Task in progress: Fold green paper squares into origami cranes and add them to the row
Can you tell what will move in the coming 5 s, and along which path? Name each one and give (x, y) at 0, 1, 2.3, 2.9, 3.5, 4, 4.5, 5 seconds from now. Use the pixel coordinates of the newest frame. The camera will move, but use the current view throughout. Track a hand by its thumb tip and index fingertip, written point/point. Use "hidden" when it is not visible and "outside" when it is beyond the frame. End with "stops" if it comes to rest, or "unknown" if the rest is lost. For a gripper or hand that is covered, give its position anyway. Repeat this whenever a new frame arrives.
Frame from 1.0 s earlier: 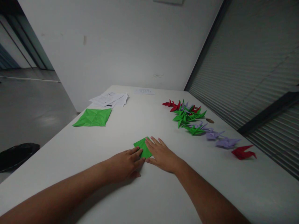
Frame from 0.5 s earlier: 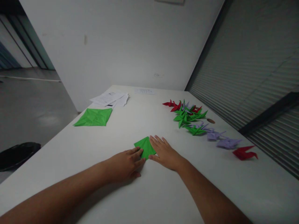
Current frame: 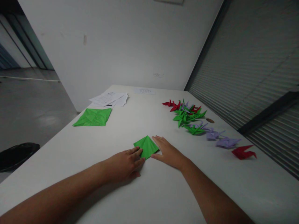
small folded green paper square: (146, 147) (146, 147) (149, 151) (149, 147) (146, 144) (146, 145) (143, 149) (142, 152)
left hand: (139, 175)/(145, 159) (139, 174)/(148, 161) (136, 167)/(144, 156) (138, 152)/(141, 144) (140, 143)/(140, 139) (142, 144)/(140, 141) (141, 145)/(138, 144) (142, 148)/(140, 146)
right hand: (152, 156)/(150, 138) (153, 156)/(152, 153) (153, 152)/(153, 152) (153, 148)/(157, 152) (150, 150)/(145, 144) (141, 164)/(137, 151) (148, 152)/(152, 134) (148, 152)/(146, 143)

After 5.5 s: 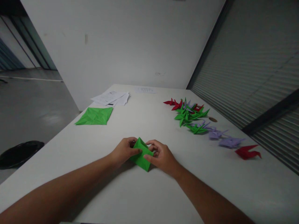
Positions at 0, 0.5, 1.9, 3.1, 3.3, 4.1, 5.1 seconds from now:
small folded green paper square: (143, 154) (144, 155) (146, 151) (147, 148) stops
left hand: (143, 152)/(141, 147) (145, 152)/(142, 147) (136, 150)/(137, 144) (145, 170)/(149, 159) (145, 170)/(150, 157) (141, 167)/(147, 155) (139, 165)/(146, 157)
right hand: (145, 156)/(145, 146) (145, 157)/(145, 152) (153, 149)/(153, 145) (155, 147)/(150, 146) (151, 153)/(146, 150) (155, 151)/(150, 143) (160, 148)/(151, 146)

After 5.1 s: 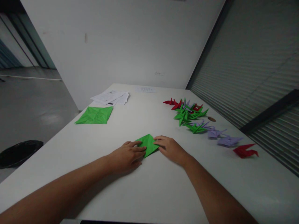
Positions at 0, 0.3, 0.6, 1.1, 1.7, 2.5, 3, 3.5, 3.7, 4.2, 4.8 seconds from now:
left hand: (140, 163)/(147, 155) (140, 164)/(148, 155) (139, 165)/(149, 156) (138, 166)/(150, 159) (139, 166)/(149, 163) (139, 166)/(149, 162) (140, 168)/(151, 162) (140, 168)/(151, 162) (139, 169)/(150, 163) (139, 170)/(150, 164) (138, 171)/(149, 166)
right hand: (160, 147)/(151, 144) (158, 147)/(152, 146) (156, 147)/(152, 146) (155, 147)/(152, 147) (156, 155)/(156, 152) (156, 147)/(155, 148) (155, 147)/(153, 147) (154, 147)/(155, 145) (154, 147)/(155, 143) (151, 152)/(154, 141) (156, 144)/(159, 138)

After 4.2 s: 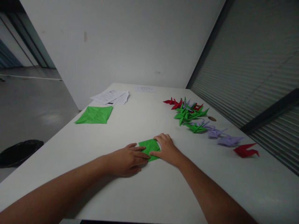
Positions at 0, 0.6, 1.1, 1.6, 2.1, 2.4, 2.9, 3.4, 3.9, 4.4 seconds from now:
left hand: (139, 170)/(150, 164) (138, 171)/(149, 166) (139, 170)/(149, 163) (135, 149)/(140, 141) (137, 151)/(140, 142) (138, 150)/(141, 140) (137, 152)/(141, 142) (139, 151)/(142, 146) (140, 151)/(143, 142) (140, 150)/(142, 145)
right hand: (151, 152)/(154, 141) (156, 144)/(159, 138) (152, 151)/(151, 153) (152, 154)/(148, 151) (152, 153)/(147, 151) (152, 153)/(147, 152) (152, 153)/(148, 153) (152, 156)/(145, 151) (151, 159)/(144, 151) (151, 160)/(143, 150)

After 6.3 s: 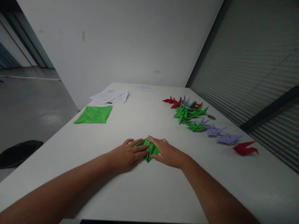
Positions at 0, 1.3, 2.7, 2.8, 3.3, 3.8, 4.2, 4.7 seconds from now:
left hand: (140, 160)/(150, 153) (140, 168)/(149, 161) (138, 170)/(149, 157) (139, 169)/(149, 158) (138, 171)/(147, 161) (138, 171)/(147, 160) (141, 175)/(150, 160) (141, 175)/(151, 164)
right hand: (152, 156)/(146, 137) (150, 158)/(144, 142) stops

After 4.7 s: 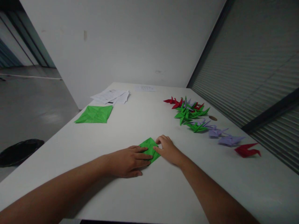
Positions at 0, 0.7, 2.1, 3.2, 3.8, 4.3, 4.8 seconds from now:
small folded green paper square: (150, 150) (151, 147) (145, 153) (143, 154) (145, 157) (148, 157) (149, 157)
left hand: (142, 176)/(152, 165) (142, 175)/(151, 163) (147, 159)/(147, 146) (140, 153)/(140, 139) (139, 160)/(144, 164) (141, 171)/(147, 169) (142, 170)/(151, 166)
right hand: (155, 147)/(156, 145) (154, 145)/(157, 139) (150, 162)/(146, 149) (155, 154)/(147, 153) (155, 156)/(151, 160) (151, 153)/(155, 155) (152, 154)/(155, 153)

